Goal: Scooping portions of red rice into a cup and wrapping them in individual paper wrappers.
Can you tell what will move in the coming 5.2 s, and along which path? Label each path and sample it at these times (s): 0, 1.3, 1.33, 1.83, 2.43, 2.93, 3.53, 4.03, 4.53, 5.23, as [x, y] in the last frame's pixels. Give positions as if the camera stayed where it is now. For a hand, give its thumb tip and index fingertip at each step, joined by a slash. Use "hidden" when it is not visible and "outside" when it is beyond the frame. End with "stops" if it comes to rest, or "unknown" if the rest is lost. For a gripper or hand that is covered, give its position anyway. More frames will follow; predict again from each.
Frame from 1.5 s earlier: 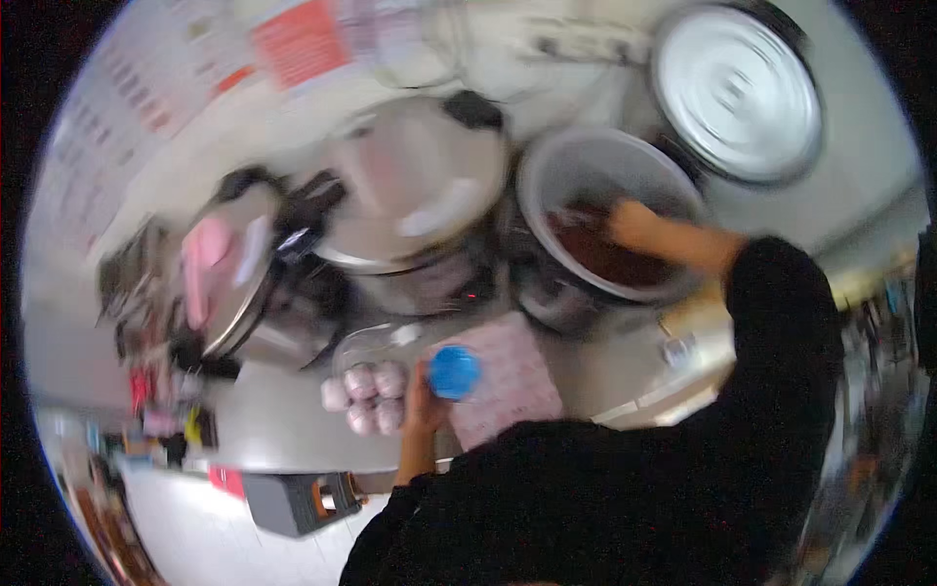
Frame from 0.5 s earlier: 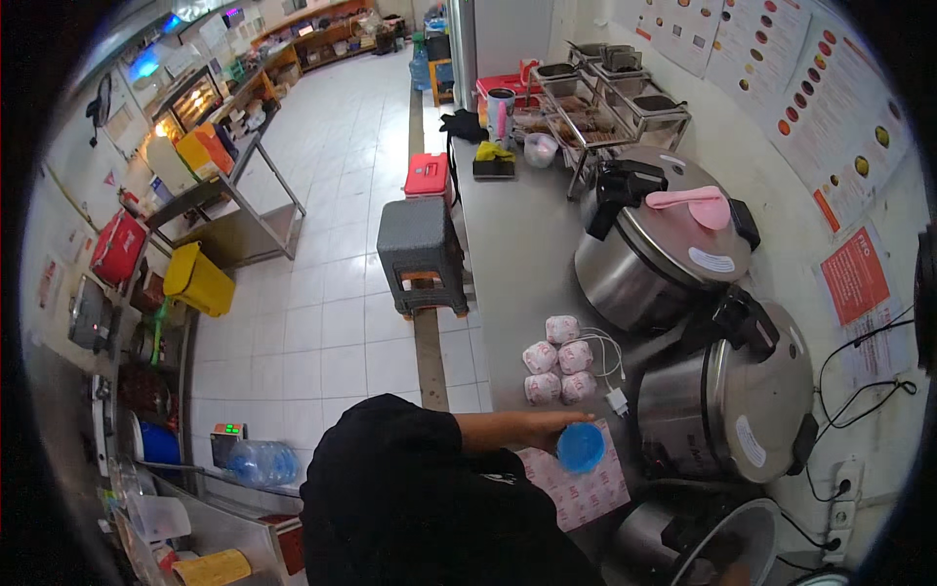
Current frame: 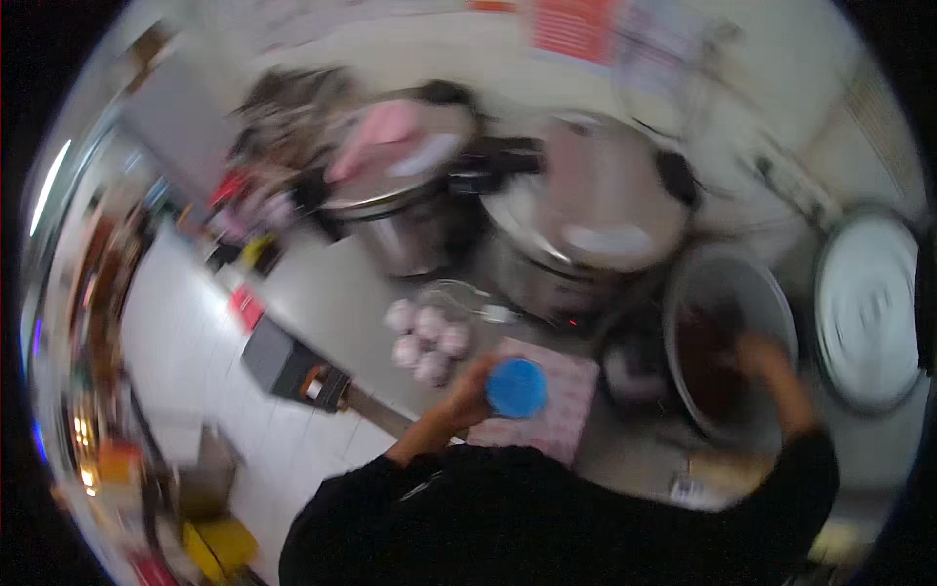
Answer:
blue cup lined with plastic film: [515, 388] [518, 386] [517, 386] [499, 382] [503, 378] [500, 382] [492, 380] [532, 375] [502, 380] [516, 377]
white rice paddle: hidden [699, 357] [699, 356] [681, 371] [679, 360] [674, 364] hidden hidden [727, 385] [686, 342]
left hand: [494, 356]/[525, 359] [503, 355]/[537, 366] [504, 354]/[537, 365] [482, 350]/[516, 362] [488, 348]/[517, 358] [482, 350]/[512, 362] [476, 349]/[504, 358] [522, 341]/[550, 354] [489, 348]/[519, 360] [505, 344]/[535, 356]
right hand: [732, 359]/[747, 355] [715, 362]/[721, 360] [714, 358]/[719, 356] [694, 364]/[711, 367] [692, 356]/[704, 357] [688, 372]/[699, 367] [732, 394]/[737, 389] [695, 364]/[697, 359] [720, 365]/[723, 358] [704, 356]/[706, 360]

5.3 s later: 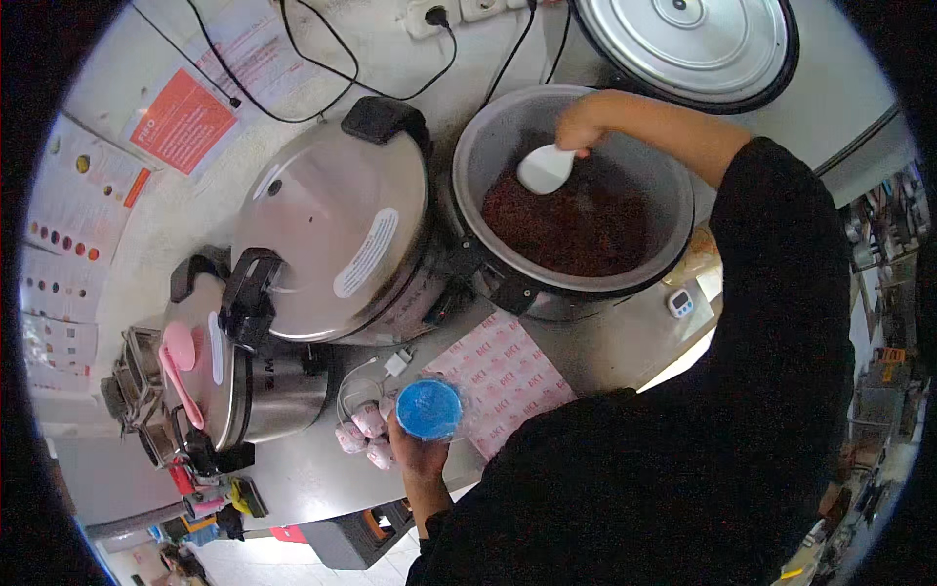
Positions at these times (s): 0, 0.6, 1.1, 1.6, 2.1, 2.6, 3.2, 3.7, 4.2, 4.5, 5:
blue cup lined with plastic film: [427, 409] [407, 418] [397, 434] [405, 425] [424, 401] [457, 336] [451, 336] [438, 332] [514, 184] [532, 173] [513, 170]
white rice paddle: [548, 167] [574, 206] [561, 172] [566, 202] [551, 200] [530, 197] [518, 218] [533, 211] [563, 158] [564, 169] [574, 162]
left hand: [392, 403]/[423, 383] [374, 416]/[394, 393] [366, 435]/[386, 410] [366, 427]/[392, 400] [378, 403]/[409, 378] [404, 347]/[452, 318] [399, 345]/[442, 318] [380, 347]/[419, 309] [495, 161]/[481, 157] [497, 144]/[520, 142] [458, 146]/[513, 138]
right hand: [562, 160]/[588, 156] [604, 196]/[597, 192] [591, 160]/[590, 159] [583, 188]/[582, 185] [564, 181]/[564, 176] [540, 203]/[555, 194] [515, 211]/[527, 210] [529, 200]/[549, 216] [587, 167]/[591, 161] [597, 214]/[594, 209] [623, 201]/[622, 190]

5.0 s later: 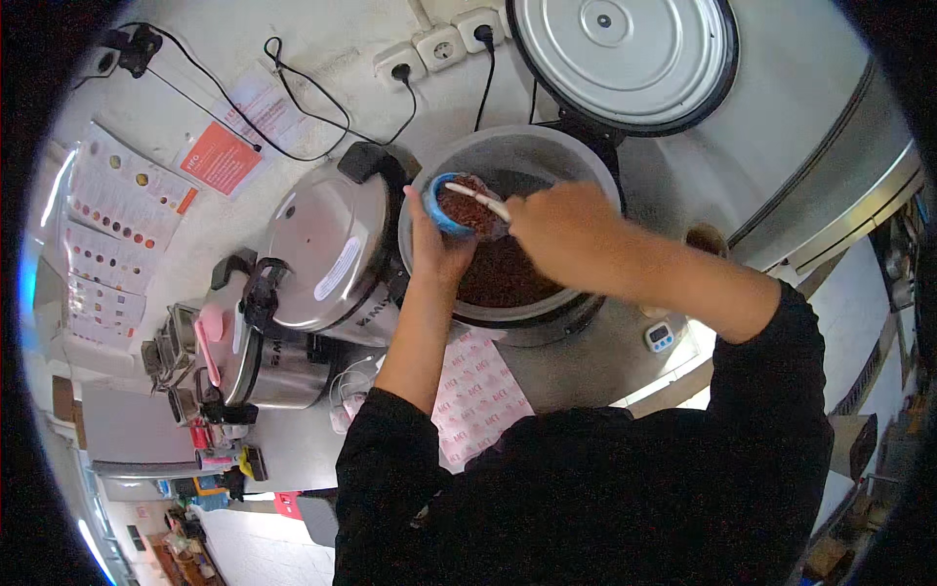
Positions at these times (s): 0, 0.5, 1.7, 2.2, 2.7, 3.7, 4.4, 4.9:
blue cup lined with plastic film: [458, 205] [449, 209] [425, 206] [442, 225] [444, 225] [354, 363] [472, 398] [474, 390]
white rice paddle: [480, 199] [484, 210] [465, 211] [505, 233] [476, 235] [328, 253] [336, 281] [336, 281]
left hand: [409, 187]/[461, 177] [404, 192]/[440, 175] [386, 192]/[413, 179] [408, 205]/[428, 196] [409, 205]/[429, 201] [323, 362]/[337, 338] [476, 451]/[474, 434] [477, 456]/[478, 442]
right hand: [529, 231]/[533, 220] [513, 203]/[535, 233] [497, 202]/[526, 222] [543, 213]/[552, 212] [523, 235]/[531, 236] [365, 232]/[361, 222] [475, 417]/[461, 394] [471, 408]/[461, 380]

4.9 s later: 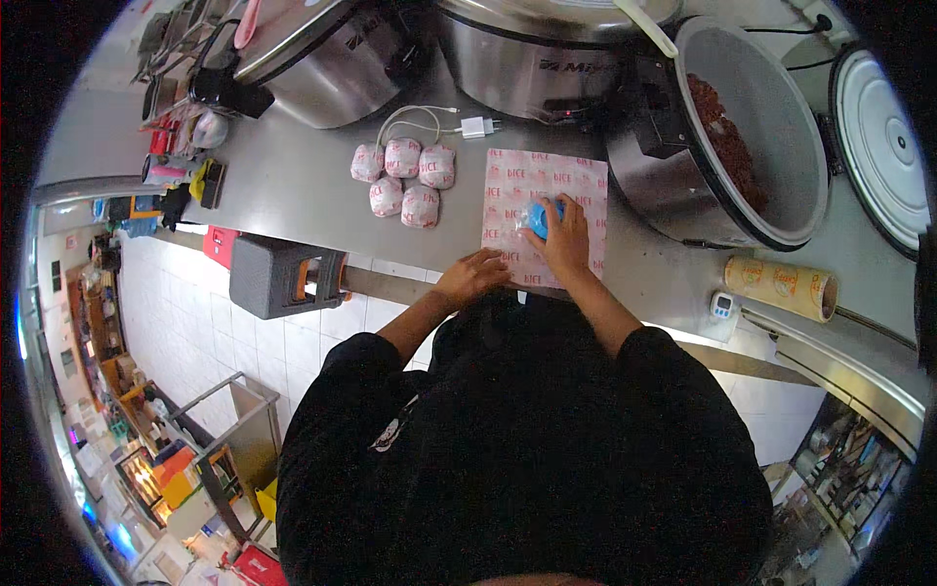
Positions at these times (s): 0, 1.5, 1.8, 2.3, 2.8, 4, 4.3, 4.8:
blue cup lined with plastic film: [543, 218] [637, 256] stops
pink printed rice wrapper: [545, 220] [542, 228] [541, 222] [558, 226] [565, 202] [570, 215] [548, 220] [545, 225]
left hand: [496, 287]/[509, 273] [500, 219]/[494, 210] [510, 214]/[510, 207] [554, 264]/[565, 224] [559, 262]/[576, 221] [556, 256]/[581, 223] [549, 265]/[566, 226] [518, 238]/[533, 221]
right hand: [527, 233]/[542, 200] [579, 227]/[583, 222] [576, 219]/[577, 211] [590, 227]/[587, 219] [586, 195]/[584, 180] [586, 186]/[583, 174] [578, 210]/[571, 201] [575, 247]/[572, 238]

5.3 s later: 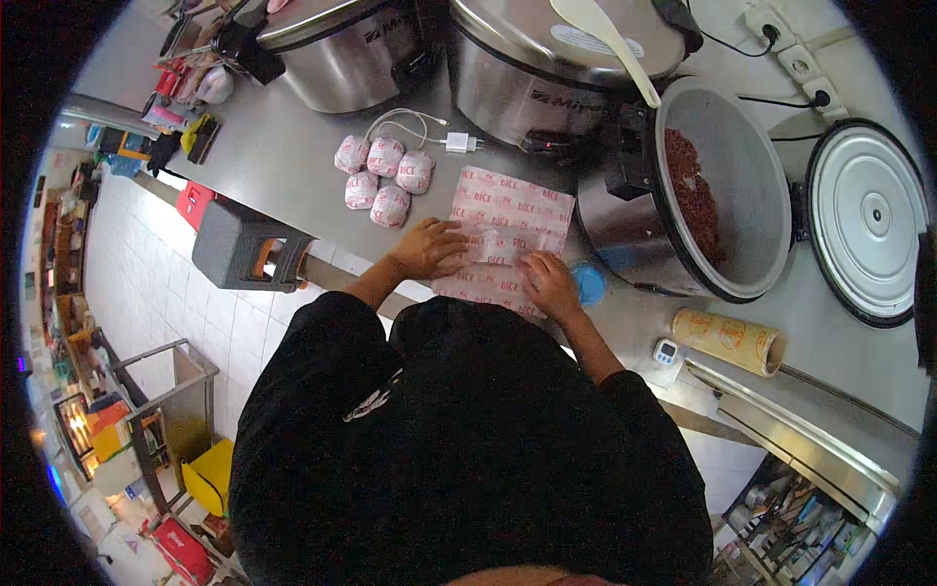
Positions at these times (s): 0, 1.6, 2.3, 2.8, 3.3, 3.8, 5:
blue cup lined with plastic film: [586, 283] [586, 283] [580, 298] [461, 304] [481, 223] [507, 187] [576, 160]
white rice paddle: [603, 32] [603, 32] [603, 32] [603, 32] [727, 150] [682, 165] [666, 151]
pink printed rice wrapper: [496, 246] [487, 245] [332, 189] [340, 188] stops
left hand: [455, 260]/[467, 251] [486, 218]/[504, 235] [342, 176]/[323, 179] [445, 254]/[508, 279] [446, 182]/[495, 205] [469, 156]/[511, 171] [527, 127]/[559, 152]
right hand: [528, 273]/[526, 263] [508, 258]/[498, 242] [569, 314]/[588, 287] [623, 119]/[655, 90] [741, 170]/[749, 180] [691, 187]/[696, 189] [675, 158]/[681, 172]

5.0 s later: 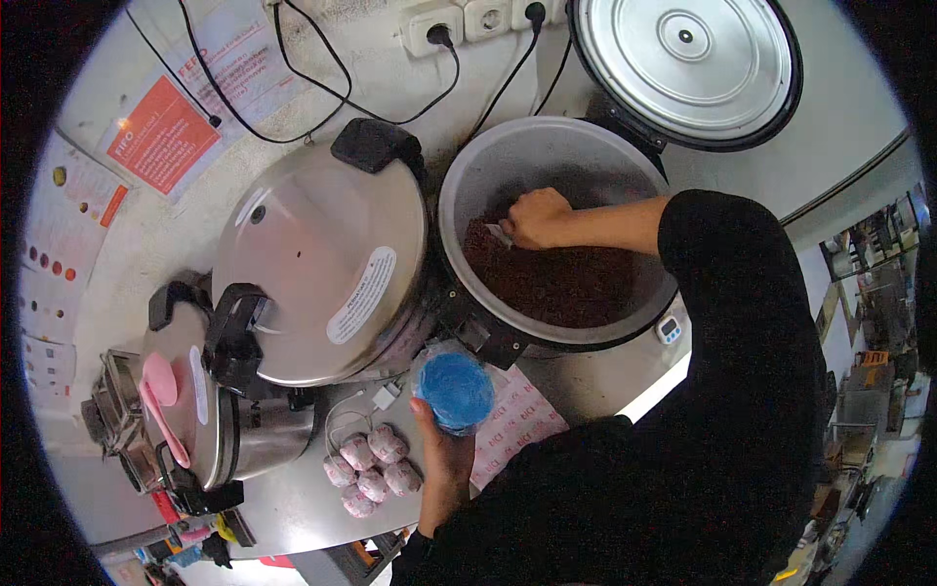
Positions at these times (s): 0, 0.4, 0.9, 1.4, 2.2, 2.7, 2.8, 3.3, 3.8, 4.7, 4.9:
blue cup lined with plastic film: [454, 391] [458, 393] [457, 354] [554, 199] [565, 206] [557, 224] [567, 217] [584, 213] [565, 223] [465, 454] [478, 449]
white rice paddle: [499, 233] [499, 240] [546, 225] [581, 166] [591, 188] [600, 177] [614, 174] [556, 225] [620, 149] [588, 389] [568, 383]
left hand: [403, 401]/[441, 366] [400, 399]/[439, 358] [376, 349]/[391, 309] [513, 174]/[515, 171] [491, 176]/[528, 164] [473, 193]/[494, 185] [477, 186]/[504, 179] [489, 181]/[500, 160] [484, 193]/[527, 192] [456, 441]/[442, 407] [450, 438]/[461, 416]
right hand: [510, 228]/[526, 226] [503, 232]/[525, 232] [538, 215]/[561, 230] [606, 207]/[606, 207] [620, 230]/[623, 225] [636, 182]/[637, 181] [637, 177]/[637, 187] [588, 219]/[592, 237] [642, 141]/[649, 143] [605, 395]/[604, 394] [580, 386]/[573, 371]

